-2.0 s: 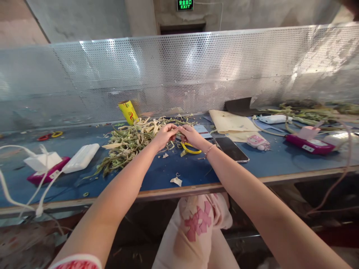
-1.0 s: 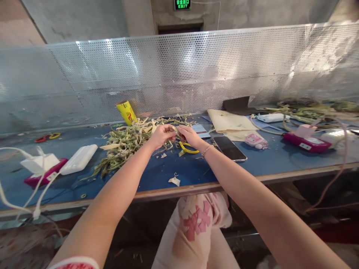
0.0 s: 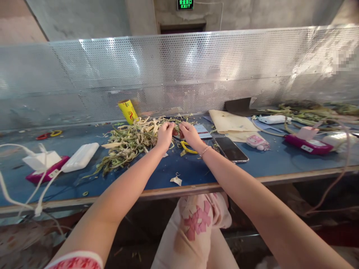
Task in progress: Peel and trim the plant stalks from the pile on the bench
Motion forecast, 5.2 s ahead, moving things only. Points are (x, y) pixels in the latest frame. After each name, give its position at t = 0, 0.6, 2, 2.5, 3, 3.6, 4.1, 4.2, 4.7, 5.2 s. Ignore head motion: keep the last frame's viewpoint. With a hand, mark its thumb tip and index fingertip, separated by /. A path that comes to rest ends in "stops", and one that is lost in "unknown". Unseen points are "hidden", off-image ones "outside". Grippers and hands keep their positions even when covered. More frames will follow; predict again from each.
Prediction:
left hand: (175, 123)/(174, 128) (177, 124)/(176, 130) (173, 124)/(173, 130) (176, 126)/(176, 123) (178, 129)/(182, 128) (180, 131)/(182, 130) (179, 127)/(180, 130) stops

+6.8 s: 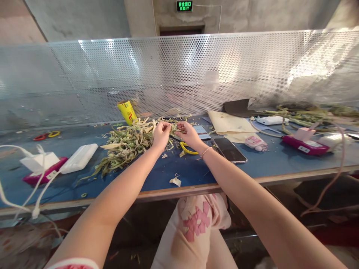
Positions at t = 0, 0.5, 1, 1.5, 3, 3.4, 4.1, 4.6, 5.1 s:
right hand: (175, 133)/(176, 126) (175, 135)/(172, 128) (177, 130)/(174, 131) (177, 131)/(175, 133) (179, 127)/(178, 126) (178, 127)/(178, 127) (176, 130)/(176, 127) stops

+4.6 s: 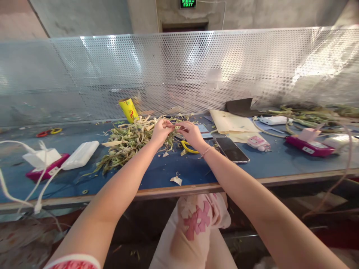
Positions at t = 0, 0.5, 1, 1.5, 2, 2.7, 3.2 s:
thin green plant stalk: (176, 126) (175, 126) (174, 125) (162, 123) (162, 125) (171, 128) (173, 125)
left hand: (174, 129)/(170, 124) (175, 128)/(169, 124) (174, 130)/(173, 126) (161, 124)/(161, 123) (160, 126)/(161, 125) (170, 131)/(170, 128) (169, 130)/(168, 127)
right hand: (178, 131)/(174, 126) (177, 130)/(175, 127) (175, 126)/(173, 125) (167, 139)/(165, 139) (164, 137)/(162, 135) (173, 127)/(175, 128) (177, 121)/(179, 127)

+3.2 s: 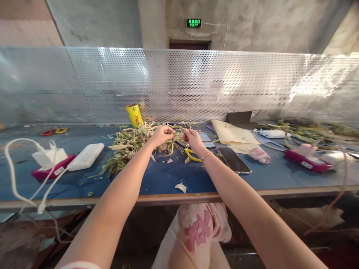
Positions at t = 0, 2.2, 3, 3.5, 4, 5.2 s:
yellow and red handled scissors: (189, 151) (190, 147) (183, 138) (183, 137) (185, 141) (189, 150)
thin green plant stalk: (179, 132) (166, 127) (158, 125) (160, 126) (157, 126) (172, 128)
left hand: (175, 137)/(174, 134) (167, 127)/(164, 126) (158, 127)/(157, 124) (161, 126)/(160, 124) (156, 127)/(156, 125) (166, 130)/(167, 128)
right hand: (183, 129)/(185, 135) (189, 148)/(191, 149) (181, 142)/(187, 138) (182, 140)/(187, 138) (187, 143)/(192, 139) (180, 134)/(177, 133)

